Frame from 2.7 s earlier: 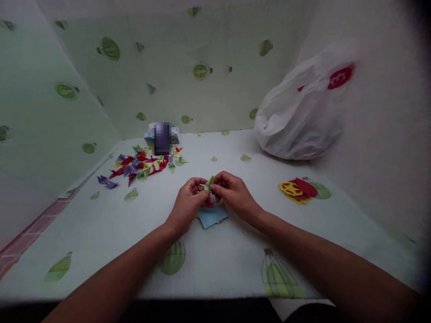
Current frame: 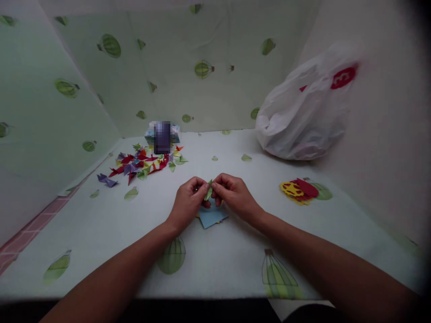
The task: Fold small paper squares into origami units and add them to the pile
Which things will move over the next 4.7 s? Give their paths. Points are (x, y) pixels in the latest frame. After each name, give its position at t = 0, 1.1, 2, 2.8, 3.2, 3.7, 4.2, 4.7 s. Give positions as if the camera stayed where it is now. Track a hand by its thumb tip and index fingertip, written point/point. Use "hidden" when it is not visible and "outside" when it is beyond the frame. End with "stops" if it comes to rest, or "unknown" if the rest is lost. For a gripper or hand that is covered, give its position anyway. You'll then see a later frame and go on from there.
green origami paper: (209, 190) (207, 186) (206, 186) (208, 187) (210, 179) stops
left hand: (213, 183)/(208, 191) (212, 185)/(205, 185) (206, 186)/(209, 180) (209, 192)/(212, 184) (209, 185)/(204, 174) (208, 183)/(205, 181) (211, 187)/(207, 180) (209, 183)/(205, 182)
right hand: (210, 184)/(213, 190) (210, 186)/(213, 188) (212, 185)/(213, 184) (210, 183)/(214, 182) (215, 179)/(221, 181) (211, 185)/(212, 188) stops

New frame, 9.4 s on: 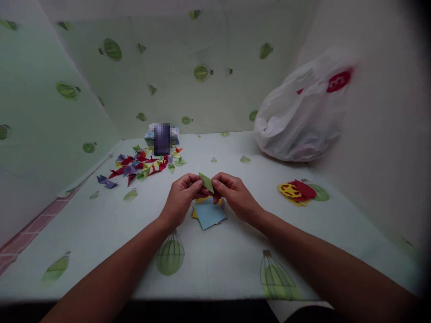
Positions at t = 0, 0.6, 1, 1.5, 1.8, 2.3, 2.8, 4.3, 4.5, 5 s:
green origami paper: (207, 182) (211, 189) (207, 184) (208, 183) (209, 182) (208, 181) (207, 182) (208, 187) (207, 191) (206, 192)
left hand: (206, 180)/(203, 182) (208, 184)/(208, 184) (205, 182)/(199, 179) (209, 183)/(204, 187) (209, 184)/(202, 184) (209, 185)/(206, 187) (214, 188)/(212, 185) (210, 184)/(206, 191) stops
right hand: (210, 182)/(212, 190) (219, 185)/(215, 184) (210, 183)/(213, 188) (208, 186)/(215, 192) (210, 184)/(216, 191) (213, 182)/(212, 193) (211, 184)/(213, 191) (209, 184)/(213, 190) (207, 187)/(212, 193) (206, 190)/(213, 198)

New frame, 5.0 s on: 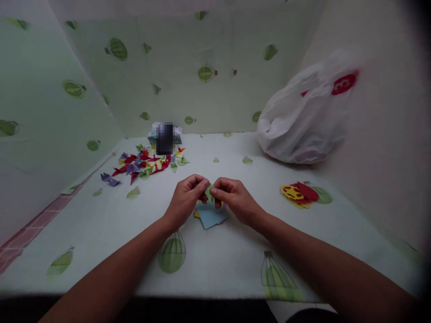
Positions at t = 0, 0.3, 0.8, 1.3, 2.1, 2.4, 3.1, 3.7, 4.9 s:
green origami paper: (209, 192) (214, 188) (216, 192) (217, 191) (218, 187) (217, 185) (210, 185) (210, 186) (208, 193)
left hand: (211, 181)/(208, 188) (215, 187)/(210, 193) (217, 191)/(209, 199) (219, 192)/(212, 201) (219, 188)/(215, 200) (217, 188)/(211, 197) (211, 185)/(208, 191) (207, 180)/(206, 186) (210, 183)/(206, 194)
right hand: (209, 190)/(216, 197) (212, 183)/(218, 193) (212, 185)/(219, 192) (213, 182)/(223, 190) (216, 178)/(225, 189) (218, 178)/(223, 187) (212, 184)/(214, 190) (211, 187)/(217, 193) (207, 193)/(214, 201)

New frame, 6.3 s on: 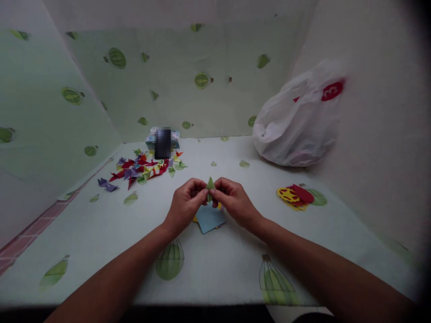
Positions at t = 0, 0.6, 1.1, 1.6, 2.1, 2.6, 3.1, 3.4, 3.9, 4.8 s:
left hand: (212, 191)/(206, 190) (206, 191)/(207, 189) (207, 188)/(200, 182) (208, 188)/(204, 191) (206, 186)/(201, 189) (202, 183)/(198, 187) (206, 186)/(204, 190) (202, 185)/(198, 188) (208, 188)/(206, 193) (205, 185)/(204, 191)
right hand: (207, 190)/(216, 195) (211, 192)/(212, 191) (209, 188)/(214, 191) (211, 190)/(210, 195) (214, 186)/(214, 192) (212, 190)/(213, 191) (212, 192)/(213, 189) (211, 189)/(212, 190) (213, 191)/(207, 187) (216, 185)/(210, 186)

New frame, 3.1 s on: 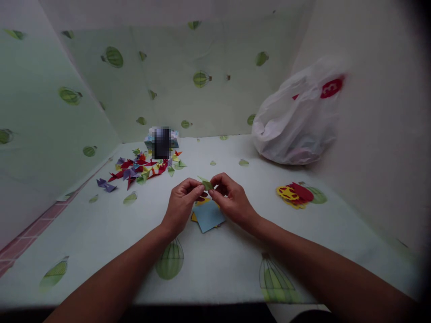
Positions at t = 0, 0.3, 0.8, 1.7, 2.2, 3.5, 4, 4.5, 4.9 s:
green origami paper: (207, 185) (203, 185) (207, 189) (205, 188) (206, 194) (207, 185) (207, 185) (208, 189) (207, 189)

